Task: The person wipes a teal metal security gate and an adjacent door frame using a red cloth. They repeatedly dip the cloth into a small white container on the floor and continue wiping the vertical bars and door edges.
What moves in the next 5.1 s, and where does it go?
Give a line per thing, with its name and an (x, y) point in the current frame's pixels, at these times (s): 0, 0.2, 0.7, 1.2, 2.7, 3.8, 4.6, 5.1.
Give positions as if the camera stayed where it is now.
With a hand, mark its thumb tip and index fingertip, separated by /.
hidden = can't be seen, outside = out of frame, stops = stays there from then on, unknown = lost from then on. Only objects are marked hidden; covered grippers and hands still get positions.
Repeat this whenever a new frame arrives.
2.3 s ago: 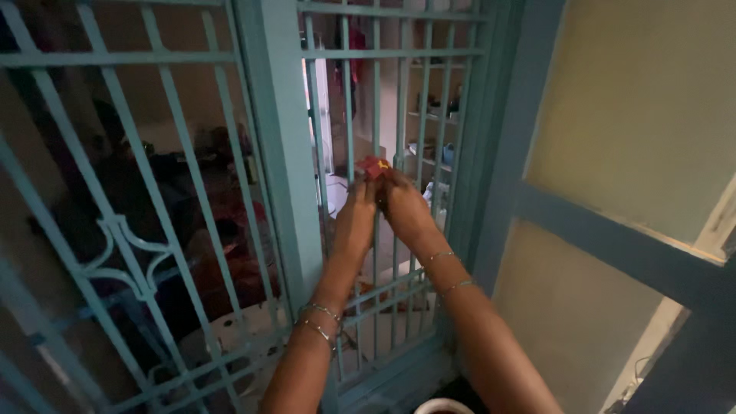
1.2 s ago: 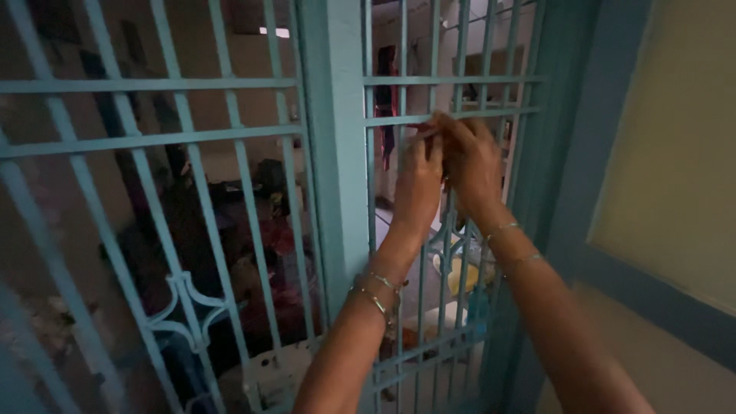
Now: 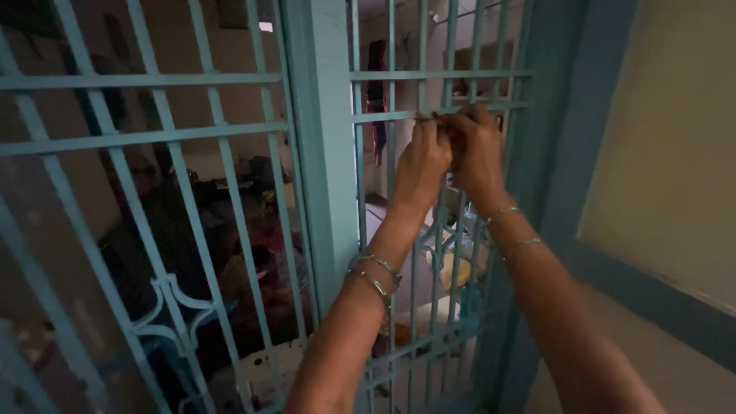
red cloth with green part: (449, 129) (447, 142) (427, 225) (434, 228) (474, 210) (477, 142) (469, 164) (472, 218)
left hand: (431, 151)/(438, 133) (437, 176)/(442, 161) (424, 254)/(426, 233) (421, 253)/(423, 226) (457, 223)/(462, 203) (472, 160)/(465, 130) (467, 183)/(473, 169) (467, 235)/(468, 228)
right hand: (449, 133)/(443, 113) (451, 142)/(449, 128) (424, 241)/(423, 219) (428, 238)/(425, 221) (476, 211)/(478, 196) (488, 136)/(496, 130) (464, 183)/(468, 165) (469, 243)/(471, 231)

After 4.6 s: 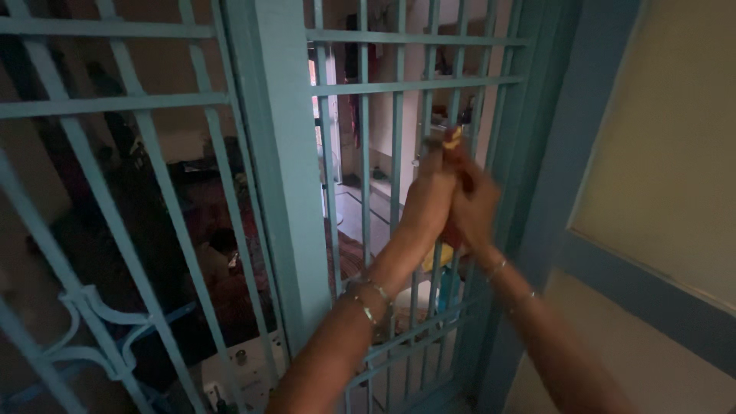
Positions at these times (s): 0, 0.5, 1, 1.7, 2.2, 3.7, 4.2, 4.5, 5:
red cloth with green part: (452, 149) (453, 209) (456, 209) (444, 249) (441, 265) (394, 337) (397, 240) (391, 281) (390, 326)
left hand: (450, 171)/(456, 155) (448, 228)/(449, 220) (444, 234)/(447, 223) (452, 277)/(437, 249) (435, 281)/(436, 259) (379, 348)/(381, 333) (392, 268)/(384, 239) (384, 310)/(381, 286) (387, 346)/(387, 324)
right hand: (446, 171)/(451, 151) (449, 236)/(452, 223) (454, 229)/(455, 217) (456, 256)/(448, 245) (441, 274)/(439, 261) (397, 334)/(392, 322) (399, 256)/(395, 239) (392, 293)/(390, 281) (391, 337)/(393, 326)

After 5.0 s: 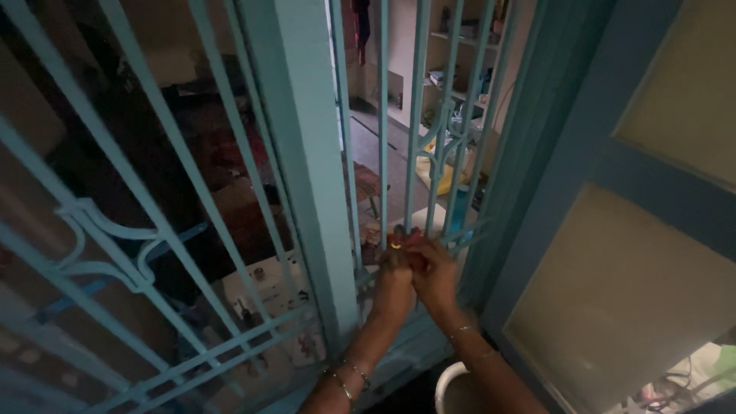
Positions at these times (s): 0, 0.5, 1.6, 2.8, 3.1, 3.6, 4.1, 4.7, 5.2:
red cloth with green part: (406, 247) (404, 262) (449, 244) (476, 200) (466, 220) (467, 225) (503, 170) (489, 211) (523, 83)
left hand: (402, 267)/(402, 246) (402, 283)/(405, 279) (445, 273)/(447, 271) (464, 205)/(471, 205) (455, 242)/(460, 233) (456, 244)/(461, 235) (483, 204)/(491, 177) (478, 215)/(486, 203) (511, 116)/(506, 88)
right hand: (407, 258)/(409, 246) (409, 275)/(399, 262) (453, 248)/(445, 240) (470, 201)/(466, 193) (460, 225)/(463, 216) (478, 227)/(476, 220) (508, 171)/(508, 157) (483, 214)/(484, 205) (517, 78)/(516, 69)

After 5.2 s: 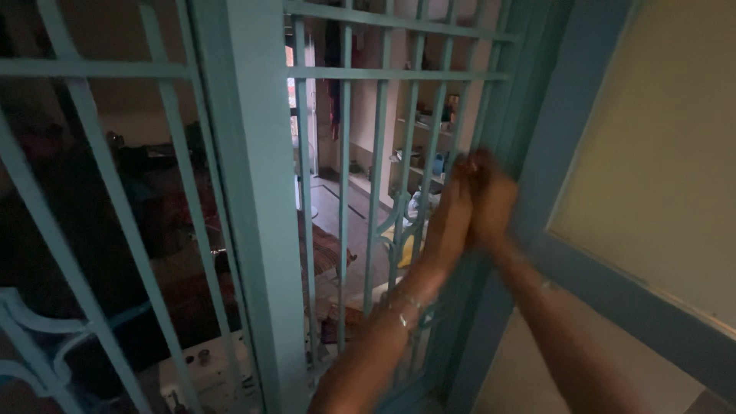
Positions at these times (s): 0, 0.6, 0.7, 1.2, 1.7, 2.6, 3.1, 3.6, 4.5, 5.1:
red cloth with green part: (474, 170) (457, 123) (449, 117) (428, 80) (382, 48) (378, 120) (392, 7) (319, 96) outside outside
left hand: (464, 199)/(459, 172) (447, 142)/(447, 114) (441, 138)/(442, 114) (411, 98)/(412, 69) (369, 78)/(364, 34) (364, 112)/(373, 79) (372, 68)/outside (330, 144)/(326, 108) (332, 45)/outside (381, 47)/outside
right hand: (467, 165)/(467, 158) (465, 129)/(462, 107) (462, 129)/(455, 92) (443, 87)/(449, 59) (393, 111)/(384, 53) (360, 135)/(364, 123) (354, 60)/(387, 7) (320, 153)/(322, 110) (306, 43)/outside (363, 52)/outside

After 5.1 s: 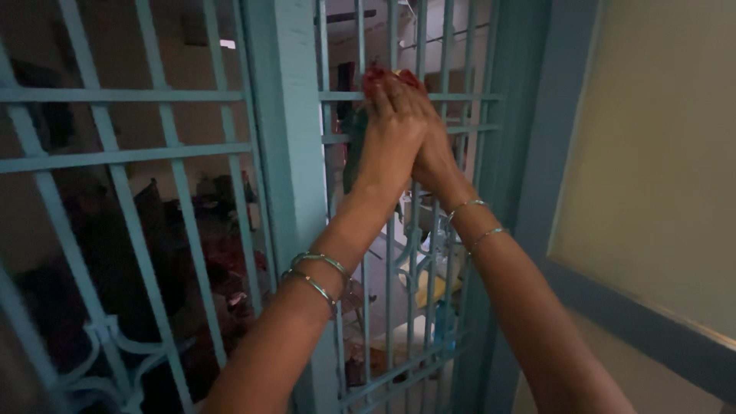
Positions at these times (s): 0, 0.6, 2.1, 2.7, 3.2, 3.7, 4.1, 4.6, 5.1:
red cloth with green part: (389, 80) (459, 99) (600, 211) (732, 115) (727, 183) (698, 184) (682, 152) (638, 210) (612, 245)
left hand: (397, 123)/(405, 82) (434, 138)/(455, 104) (547, 264)/(573, 217) (684, 160)/(722, 92) (634, 234)/(687, 178) (620, 223)/(652, 174) (606, 195)/(636, 148) (582, 238)/(598, 209) (571, 256)/(585, 234)
right hand: (383, 128)/(381, 87) (447, 130)/(447, 101) (596, 242)/(578, 204) outside (700, 228)/(716, 168) (674, 219)/(671, 166) (657, 187)/(655, 138) (619, 241)/(616, 199) (616, 272)/(605, 240)

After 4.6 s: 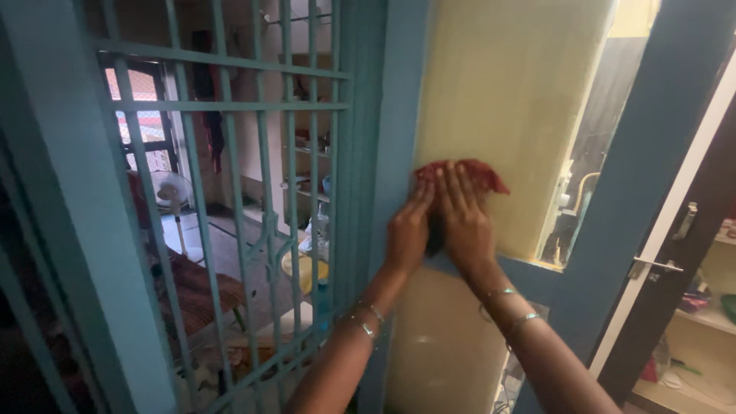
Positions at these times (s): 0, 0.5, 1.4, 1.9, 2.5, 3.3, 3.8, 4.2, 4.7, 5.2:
red cloth with green part: (458, 177) (442, 209) (465, 110) (439, 145) (422, 208) (550, 243) (535, 227) (505, 161) (440, 179) (408, 224)
left hand: (420, 205)/(430, 178) (413, 223)/(421, 202) (449, 135)/(443, 113) (426, 191)/(427, 146) (411, 234)/(419, 207) (529, 269)/(547, 245) (503, 238)/(522, 219) (483, 173)/(496, 150) (428, 196)/(431, 172) (395, 249)/(397, 221)
right hand: (446, 204)/(442, 168) (445, 232)/(436, 204) (488, 121)/(467, 102) (440, 176)/(437, 147) (437, 234)/(426, 205) (562, 280)/(560, 256) (534, 261)/(536, 212) (517, 175)/(497, 134) (452, 187)/(435, 155) (423, 242)/(403, 215)

